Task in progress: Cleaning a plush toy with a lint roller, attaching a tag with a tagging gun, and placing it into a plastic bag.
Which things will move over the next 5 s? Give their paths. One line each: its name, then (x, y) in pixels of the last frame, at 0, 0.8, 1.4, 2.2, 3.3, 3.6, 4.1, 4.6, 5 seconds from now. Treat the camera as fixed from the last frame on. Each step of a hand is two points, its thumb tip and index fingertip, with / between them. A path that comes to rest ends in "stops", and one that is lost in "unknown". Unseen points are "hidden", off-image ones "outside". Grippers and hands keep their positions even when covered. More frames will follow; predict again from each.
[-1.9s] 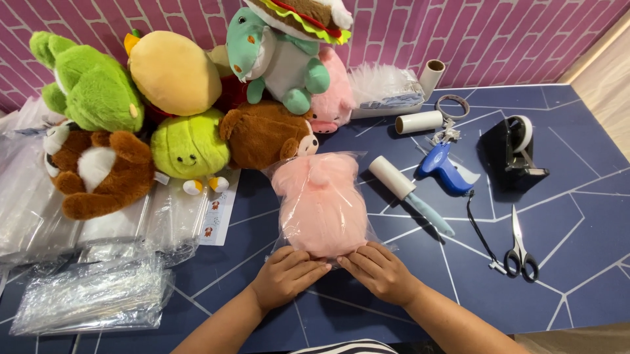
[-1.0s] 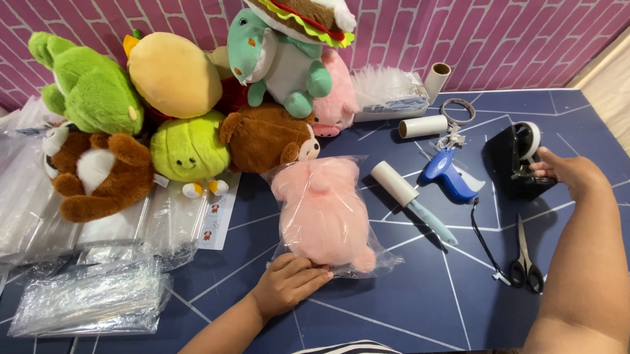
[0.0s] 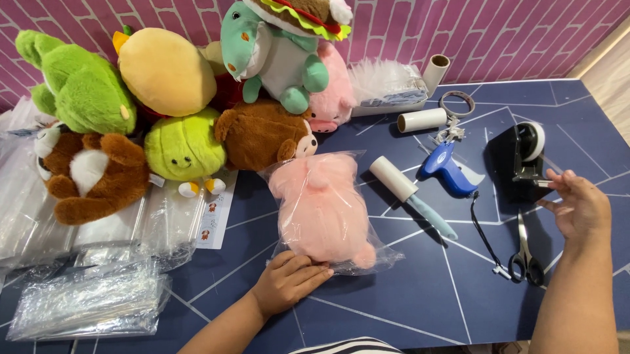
strip of clear tape: (548, 167) (539, 178) (532, 179) (324, 274) hidden hidden hidden hidden hidden
right hand: (563, 172)/(564, 180) (541, 187)/(542, 204) (540, 180)/(543, 182) (338, 282)/(331, 270) (341, 255)/(323, 247) (329, 256)/(333, 240) (332, 253)/(342, 237) (328, 273)/(336, 269) (333, 269)/(336, 271)

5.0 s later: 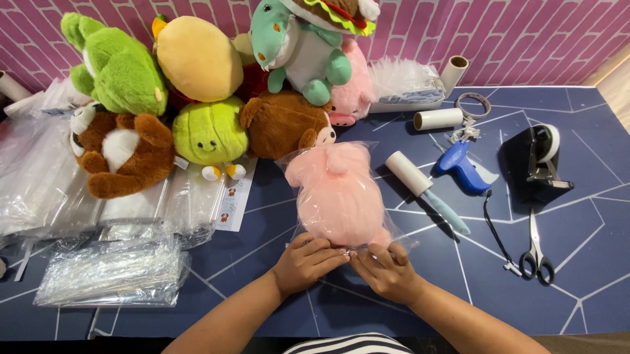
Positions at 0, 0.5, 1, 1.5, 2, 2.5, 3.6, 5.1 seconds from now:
pink pig plush in clear plastic bag: (338, 197) (339, 199) (339, 199) (349, 191) (352, 195) stops
left hand: (342, 255)/(347, 257) (312, 283)/(315, 271) (313, 214)/(314, 191) (320, 201)/(303, 169) (280, 166)/(283, 157) (276, 172)/(273, 156) (282, 169)/(286, 166) (257, 155)/(276, 150)
right hand: (351, 256)/(354, 257) (394, 261)/(405, 244) (374, 230)/(376, 195) (386, 206)/(395, 171) (430, 165)/(415, 153) (438, 137)/(411, 131) (427, 142)/(418, 133) (441, 158)/(440, 123)

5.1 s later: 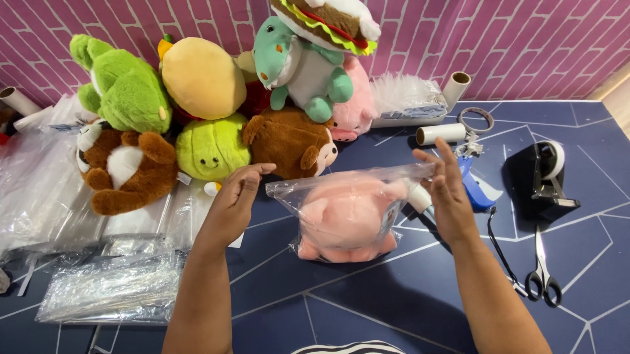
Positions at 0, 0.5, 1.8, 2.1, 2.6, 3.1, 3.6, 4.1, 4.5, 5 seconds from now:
pink pig plush in clear plastic bag: (346, 214) (352, 215) (540, 58) (524, 58) (525, 72) (531, 75) (525, 72) (514, 73) stops
left hand: (254, 174)/(274, 168) (327, 250)/(314, 210) (333, 238)/(313, 196) (338, 234)/(320, 194) (337, 234)/(322, 196) (338, 234)/(326, 196) (339, 234)/(328, 197) (338, 236)/(330, 201) stops
right hand: (439, 178)/(438, 140) (371, 253)/(398, 206) (530, 98)/(514, 98) (527, 94)/(511, 97) (523, 96)/(518, 106) (505, 97)/(545, 97) (482, 108)/(495, 117) (486, 112)/(490, 123) (479, 106)/(526, 76) (483, 103)/(538, 74)

